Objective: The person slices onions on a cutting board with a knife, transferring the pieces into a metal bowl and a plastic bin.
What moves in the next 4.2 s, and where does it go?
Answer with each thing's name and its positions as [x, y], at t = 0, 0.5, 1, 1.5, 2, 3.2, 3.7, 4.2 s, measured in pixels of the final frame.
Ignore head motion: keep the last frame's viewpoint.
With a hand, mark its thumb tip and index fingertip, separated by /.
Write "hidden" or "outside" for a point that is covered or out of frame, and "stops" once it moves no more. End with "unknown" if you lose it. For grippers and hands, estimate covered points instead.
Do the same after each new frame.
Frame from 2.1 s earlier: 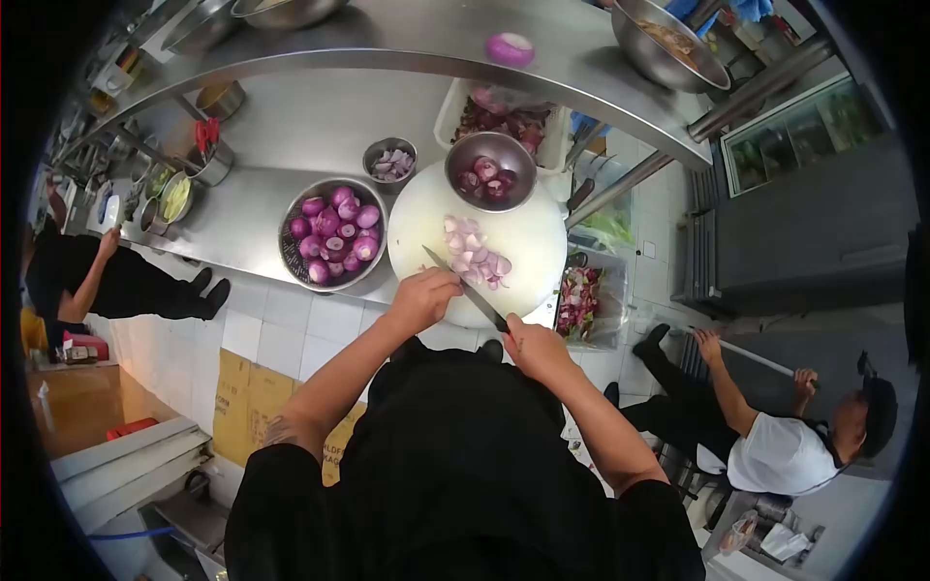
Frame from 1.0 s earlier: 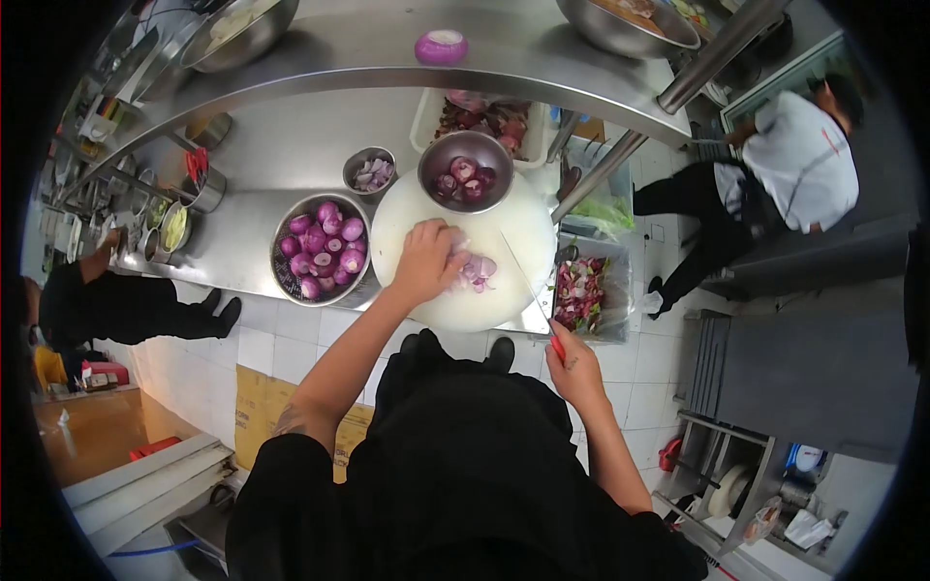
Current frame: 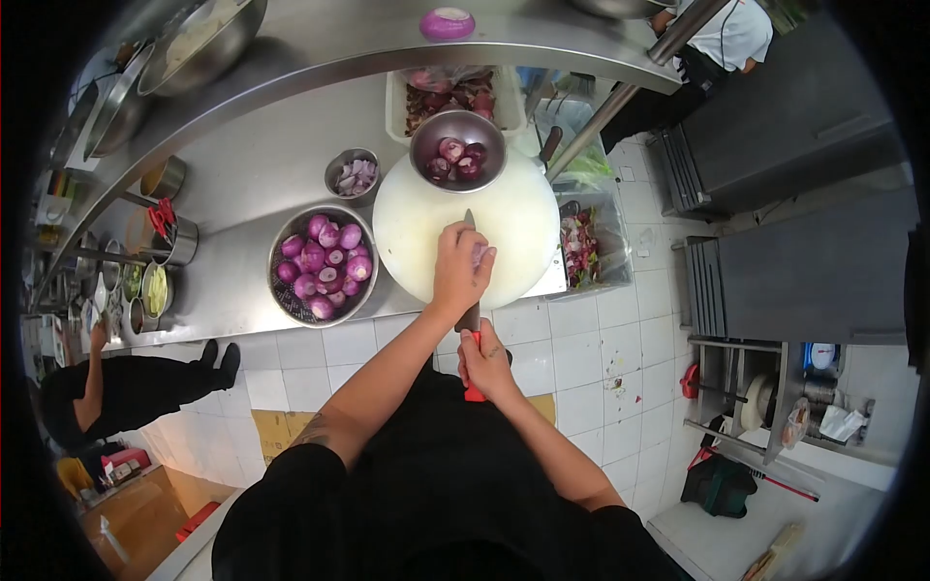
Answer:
red-handled chef's knife: [469, 308] [402, 273] [480, 293] [498, 295] [466, 318] [516, 266] [538, 255] [496, 269]
pile of pale onion slices: [477, 256] [385, 208] [368, 189] [354, 175] stops
small dark red onion: hidden hidden hidden hidden hidden [448, 150] [468, 236] [468, 268]
left hand: [493, 253]/[483, 241] [393, 196]/[386, 192] [360, 143]/[358, 145] [427, 250]/[436, 240] [431, 279]/[436, 253] [439, 159]/[436, 147] [482, 254]/[472, 229] [463, 287]/[468, 277]
right hand: [462, 331]/[464, 337] [394, 287]/[408, 294] [498, 339]/[501, 348] [507, 318]/[507, 328] [478, 345]/[478, 353] [547, 302]/[563, 306] [572, 289]/[576, 281] [543, 296]/[550, 289]

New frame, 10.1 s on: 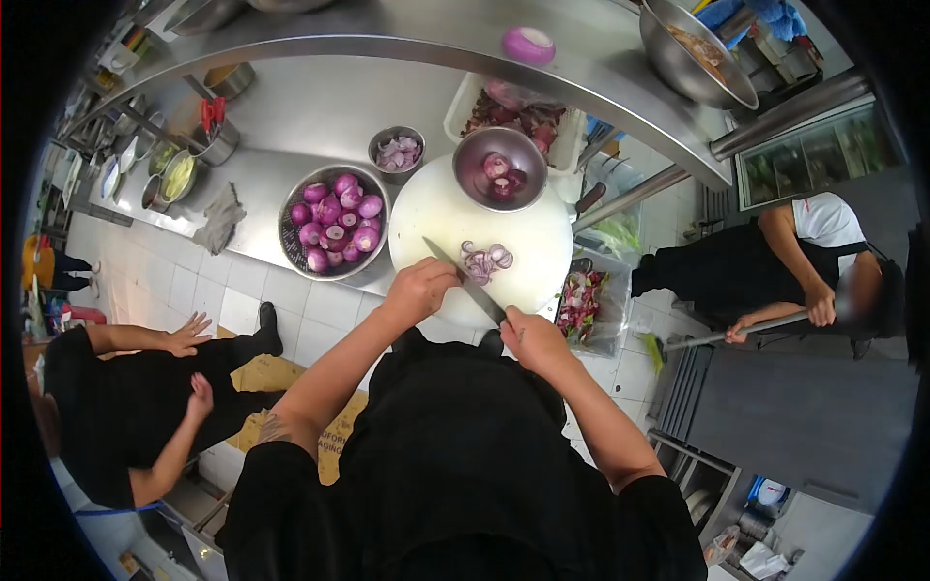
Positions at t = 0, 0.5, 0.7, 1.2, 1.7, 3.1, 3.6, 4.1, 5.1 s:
red onion half: [500, 256] [493, 254] [490, 253] [464, 274] [471, 273] [462, 279] stops
left hand: [443, 283]/[454, 283] [502, 262]/[517, 252] [499, 268]/[502, 246] [458, 289]/[465, 280] [456, 293]/[466, 285] [449, 290]/[458, 287] stops

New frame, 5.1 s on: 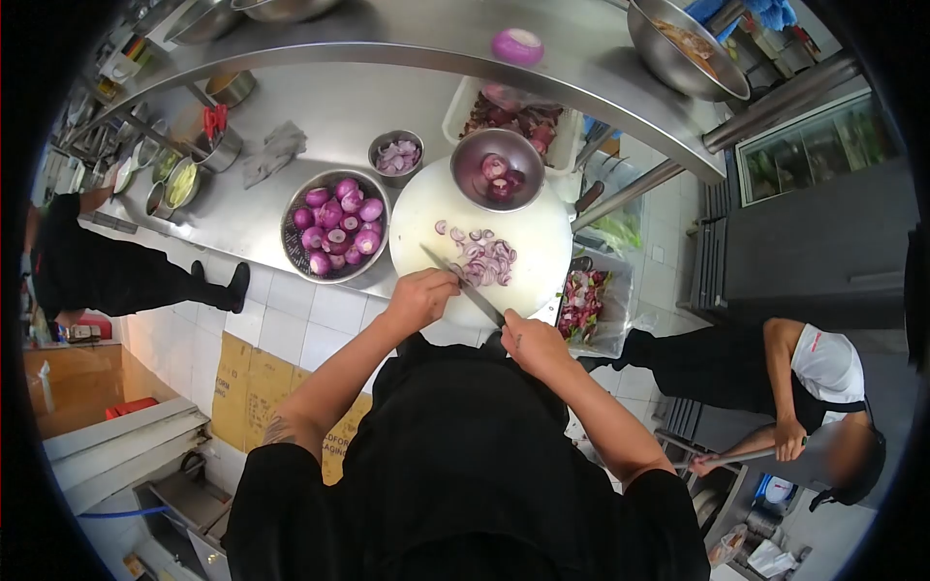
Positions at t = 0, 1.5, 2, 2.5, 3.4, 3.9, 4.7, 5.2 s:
red-handled chef's knife: [475, 295] [490, 338] [432, 311] [384, 232] [445, 326] [455, 302] [539, 308] [534, 301]
pile of purple onion slices: [485, 259] [471, 277] [465, 268] [437, 219] [399, 154] stops
small pink onion: hidden hidden hidden hidden hidden [494, 166] [474, 208] [461, 238]
left hand: [445, 292]/[454, 293] [481, 285]/[491, 244] [478, 274]/[476, 262] [418, 138]/[414, 136] [355, 93]/[377, 92] [366, 194]/[385, 202] [493, 181]/[510, 165] [463, 255]/[469, 223]
right hand: [507, 331]/[514, 325] [479, 366]/[474, 372] [412, 327]/[411, 338] [379, 256]/[380, 267] [457, 371]/[467, 371] [459, 346]/[469, 345] [555, 349]/[562, 341] [549, 344]/[551, 331]

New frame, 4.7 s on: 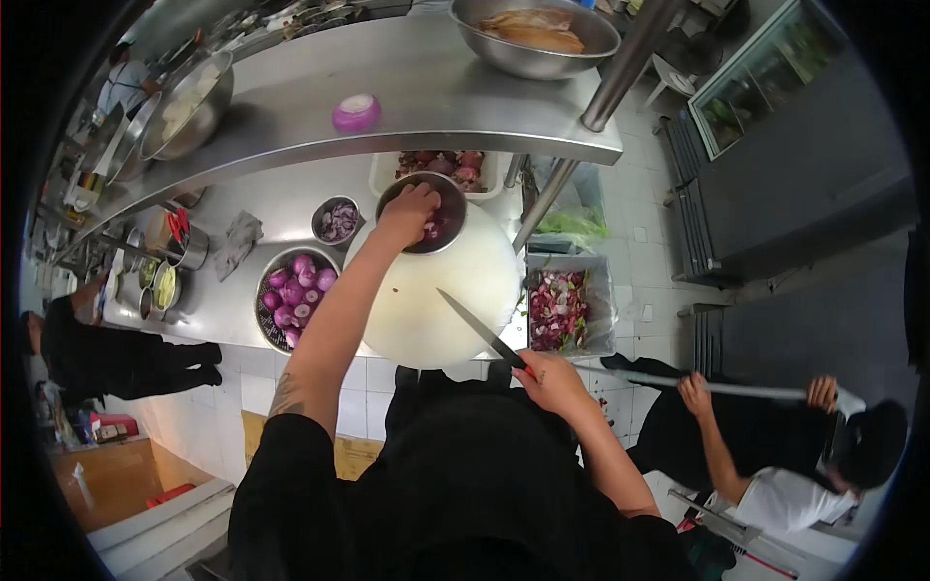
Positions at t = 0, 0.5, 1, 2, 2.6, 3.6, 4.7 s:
red-handled chef's knife: [491, 337] [486, 331] [451, 333] [435, 313] [561, 266] [573, 266] [572, 278]
small pink onion: [399, 261] [392, 293] [406, 328] [452, 312] [507, 302] [519, 311] [547, 313]
left hand: [423, 224]/[433, 205] [398, 308]/[399, 276] [408, 350]/[399, 307] [443, 323]/[446, 305] [492, 301]/[512, 284] [506, 307]/[526, 290] [536, 316]/[556, 295]
right hand: [516, 373]/[523, 363] [510, 369]/[510, 355] [481, 373]/[472, 341] [458, 362]/[467, 312] [566, 317]/[578, 290] [575, 319]/[585, 291] [583, 340]/[585, 310]

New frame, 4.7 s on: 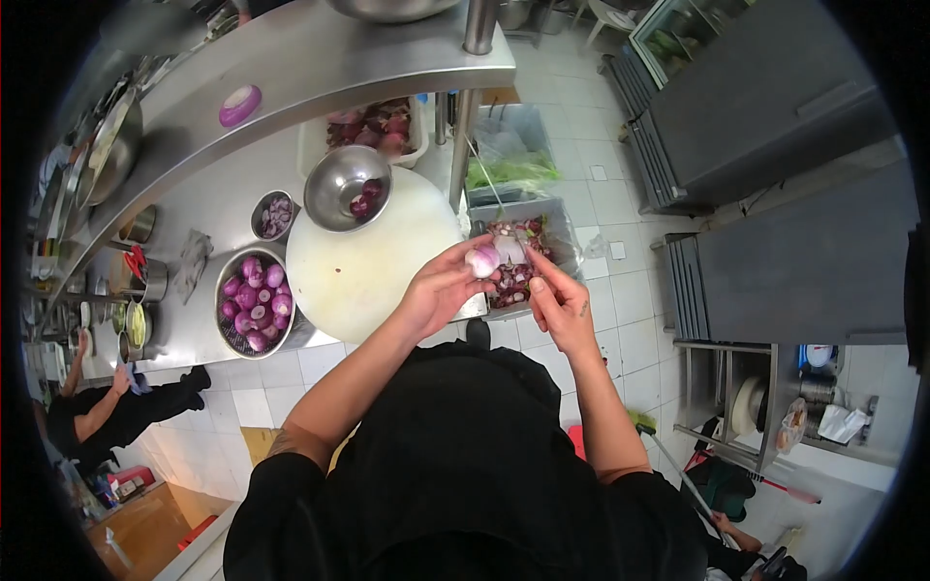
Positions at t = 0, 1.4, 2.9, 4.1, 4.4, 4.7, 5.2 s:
red-handled chef's knife: [504, 218] [497, 240] [390, 309] [405, 303] [392, 303] [390, 307] [381, 306]
small pink onion: [482, 260] [491, 256] [357, 300] [347, 301] [351, 311] stops
left hand: [470, 264]/[490, 239] [480, 238]/[497, 237] [357, 314]/[358, 308] [356, 310]/[348, 294] [356, 321]/[349, 302] [354, 323]/[356, 307] [354, 320]/[356, 312]
right hand: [528, 282]/[526, 250] [523, 291]/[532, 238] [435, 335]/[442, 330] [435, 332]/[445, 325] [427, 333]/[435, 324] stops

